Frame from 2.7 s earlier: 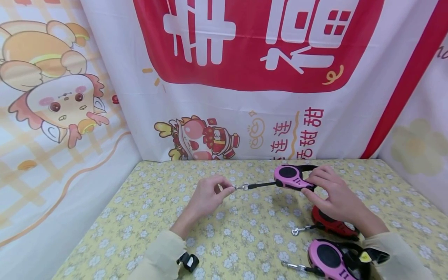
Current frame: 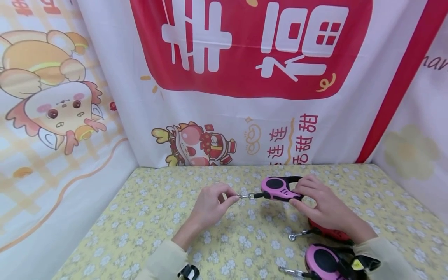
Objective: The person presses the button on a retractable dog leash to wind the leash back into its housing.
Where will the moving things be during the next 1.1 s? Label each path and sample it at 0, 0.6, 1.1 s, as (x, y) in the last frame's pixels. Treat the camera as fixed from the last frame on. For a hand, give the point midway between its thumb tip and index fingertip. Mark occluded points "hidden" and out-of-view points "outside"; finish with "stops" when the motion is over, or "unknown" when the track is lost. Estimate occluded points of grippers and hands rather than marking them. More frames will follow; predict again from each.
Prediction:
pink and black retractable dog leash: (282, 188) (282, 189) (294, 183)
right hand: (287, 198) (287, 198) (297, 194)

